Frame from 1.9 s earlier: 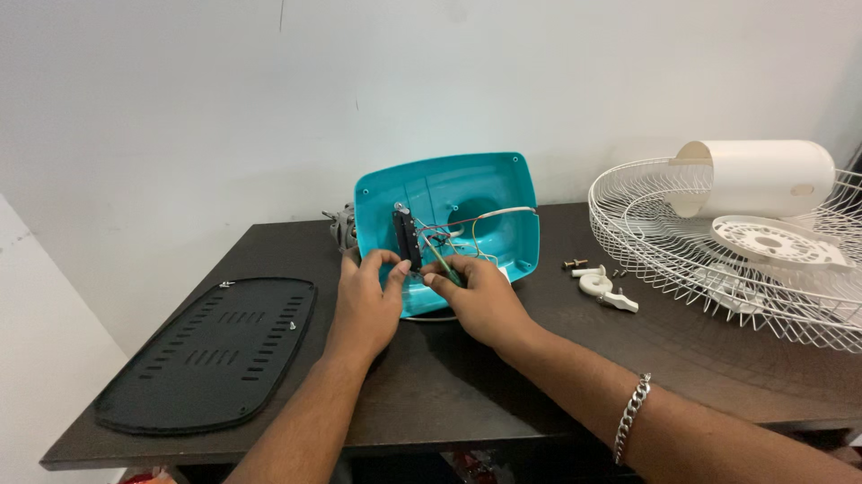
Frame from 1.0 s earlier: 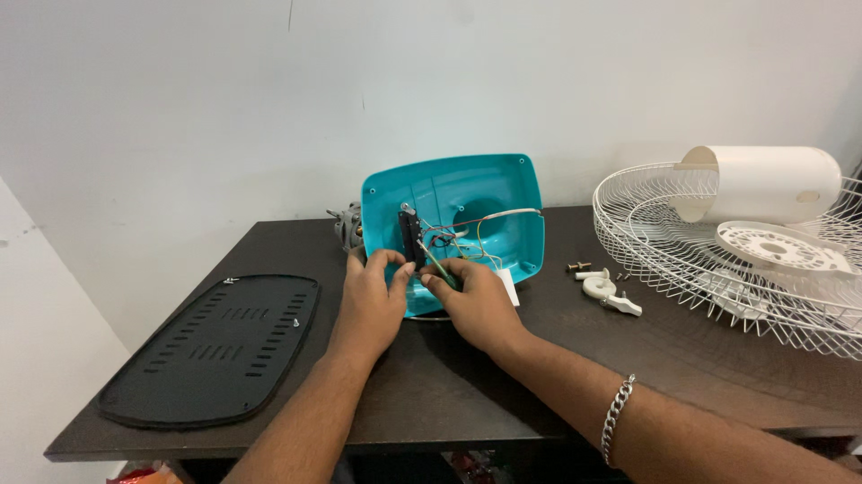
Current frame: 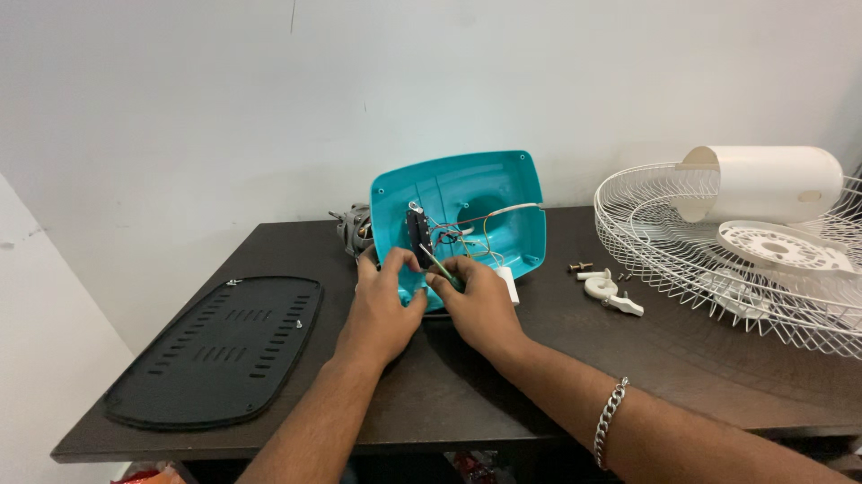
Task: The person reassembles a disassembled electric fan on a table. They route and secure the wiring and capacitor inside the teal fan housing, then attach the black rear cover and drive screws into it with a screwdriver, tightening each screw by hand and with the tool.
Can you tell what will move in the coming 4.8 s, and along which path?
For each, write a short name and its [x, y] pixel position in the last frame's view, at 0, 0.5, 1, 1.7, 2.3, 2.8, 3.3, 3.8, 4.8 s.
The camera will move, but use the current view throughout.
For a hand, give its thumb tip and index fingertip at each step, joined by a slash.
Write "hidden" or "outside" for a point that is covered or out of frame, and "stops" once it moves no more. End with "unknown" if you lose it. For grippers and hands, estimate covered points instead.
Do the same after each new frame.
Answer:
green-handled screwdriver: [444, 272] [454, 274] [455, 276] [463, 288] [463, 286] [463, 284] hidden hidden [448, 302]
left hand: [421, 293]/[413, 266] [433, 288]/[429, 270] [434, 288]/[425, 279] [430, 288]/[418, 279] [429, 283]/[420, 274] [427, 285]/[420, 276] [426, 285]/[421, 277] [426, 287]/[419, 276] [427, 286]/[424, 266]
right hand: [431, 278]/[438, 275] [430, 277]/[435, 282] [452, 295]/[443, 272] [453, 299]/[460, 284] [450, 297]/[453, 279] [443, 293]/[446, 276] [448, 311]/[431, 266] [459, 319]/[431, 286] [446, 312]/[442, 291]

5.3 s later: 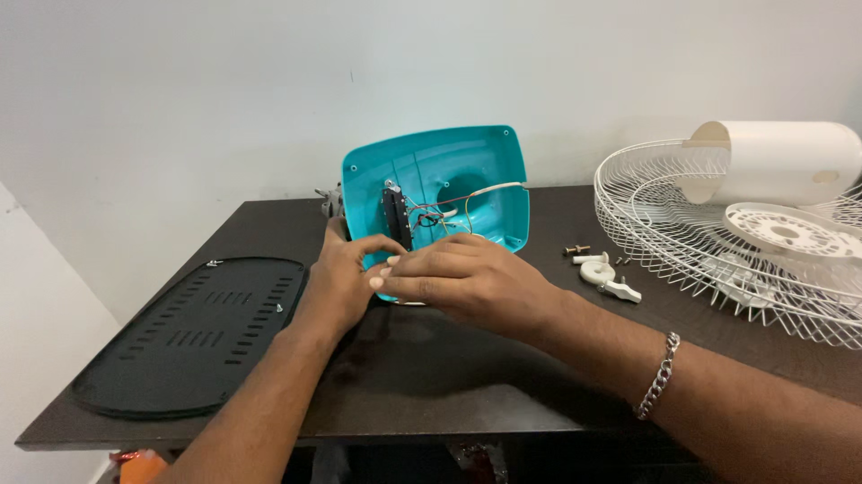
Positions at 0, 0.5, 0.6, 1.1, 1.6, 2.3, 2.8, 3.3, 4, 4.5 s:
green-handled screwdriver: [414, 284] [405, 275] [403, 278] [410, 272] [412, 269] [410, 273] [409, 275] [412, 278] [428, 263] [415, 267]
left hand: [394, 264]/[400, 256] [397, 269]/[396, 252] [398, 267]/[399, 249] [398, 262]/[393, 248] [398, 264]/[398, 249] [394, 265]/[400, 248] [398, 267]/[395, 251] [399, 263]/[372, 235] [402, 262]/[378, 248] [403, 269]/[379, 252]
right hand: [415, 302]/[378, 285] [420, 321]/[384, 319] [421, 317]/[387, 313] [421, 310]/[400, 295] [421, 295]/[397, 288] [417, 296]/[385, 283] [415, 315]/[388, 307] [425, 317]/[406, 308] [441, 283]/[429, 268] [419, 273]/[439, 281]

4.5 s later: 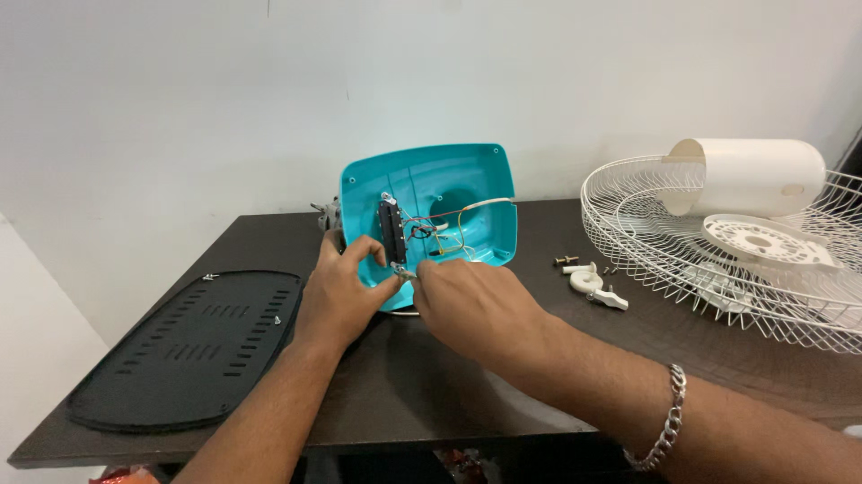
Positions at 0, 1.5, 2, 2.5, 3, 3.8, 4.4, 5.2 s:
left hand: [401, 281]/[377, 264] [399, 284]/[375, 273] [402, 284]/[376, 273] [401, 285]/[377, 275] [403, 286]/[378, 275] [408, 284]/[388, 270] [410, 285]/[357, 209] [409, 285]/[348, 202]
right hand: [419, 286]/[438, 294] [412, 284]/[448, 287] [418, 285]/[452, 299] [419, 287]/[452, 296] [423, 290]/[442, 271] [426, 298]/[438, 279] [435, 290]/[454, 279] [441, 287]/[455, 277]

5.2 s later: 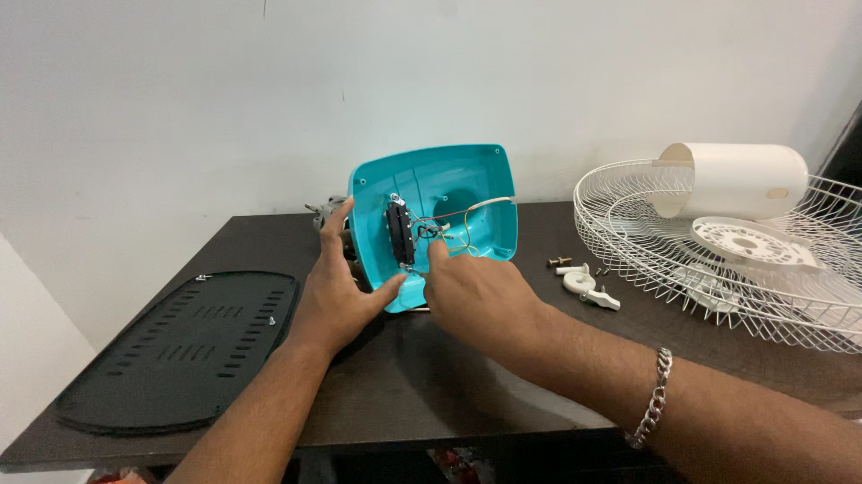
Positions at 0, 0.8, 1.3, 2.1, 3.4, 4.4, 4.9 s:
left hand: [404, 281]/[344, 198] [394, 277]/[344, 199] [385, 274]/[336, 202] [391, 269]/[346, 199] [392, 277]/[370, 230] [395, 272]/[374, 231] [394, 273]/[369, 227]
right hand: [437, 284]/[450, 274] [436, 298]/[450, 296] [441, 282]/[441, 297] [441, 273]/[431, 284] [441, 272]/[428, 286] [440, 267]/[436, 288] [453, 275]/[456, 272]

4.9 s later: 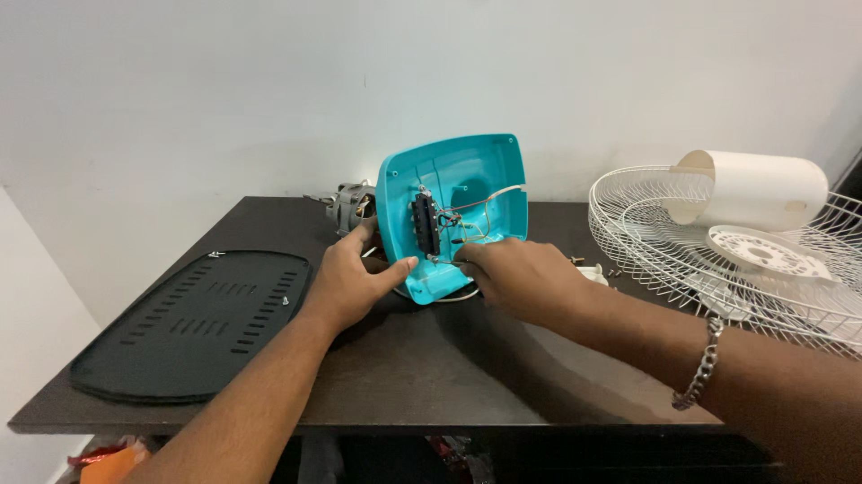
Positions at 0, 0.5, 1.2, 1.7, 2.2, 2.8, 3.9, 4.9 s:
teal fan housing: [453, 212] [453, 211] [451, 212] [450, 213] [451, 212] [434, 212] [440, 207] [444, 206]
green-handled screwdriver: [455, 265] [451, 266] [453, 262] [449, 266] [452, 268] [487, 241] [451, 273] [433, 274]
small metal screw: [434, 259] [433, 257] [435, 258] [432, 259] [432, 258] hidden [404, 251] hidden
left hand: [411, 265]/[387, 218] [412, 266]/[392, 223] [417, 264]/[387, 220] [409, 265]/[389, 225] [402, 259]/[384, 225] [402, 257]/[355, 195] [408, 263]/[399, 245] [409, 260]/[400, 252]
right hand: [469, 270]/[470, 267] [450, 267]/[440, 278] [474, 273]/[464, 263] [453, 264]/[450, 284] [454, 267]/[452, 270] [490, 257]/[473, 257] [438, 272]/[455, 267] [417, 279]/[422, 261]

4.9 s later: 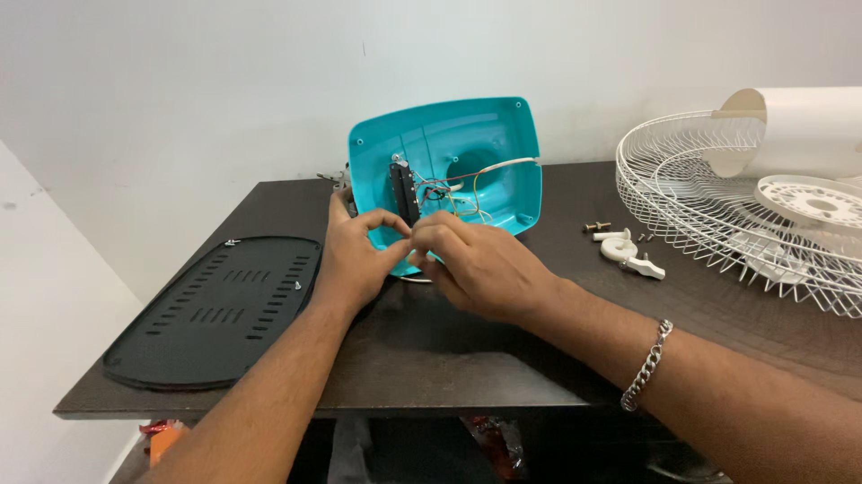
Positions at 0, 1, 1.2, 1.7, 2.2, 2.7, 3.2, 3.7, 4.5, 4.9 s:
green-handled screwdriver: [431, 255] [418, 242] [419, 242] [416, 243] [419, 247] stops
left hand: [413, 242]/[402, 234] [408, 245]/[400, 238] [408, 245]/[400, 236] [406, 247]/[397, 239] [410, 249]/[388, 247] [395, 253]/[390, 249] [414, 251]/[391, 250] [401, 252]/[390, 247] [404, 251]/[389, 252] [410, 253]/[387, 253]
right hand: [415, 262]/[418, 243] [440, 273]/[403, 247] [437, 276]/[402, 265] [434, 276]/[401, 258] [454, 279]/[413, 277] [442, 280]/[402, 269] [442, 279]/[406, 282] [443, 283]/[408, 275] [433, 289]/[430, 287] [449, 263]/[412, 255]

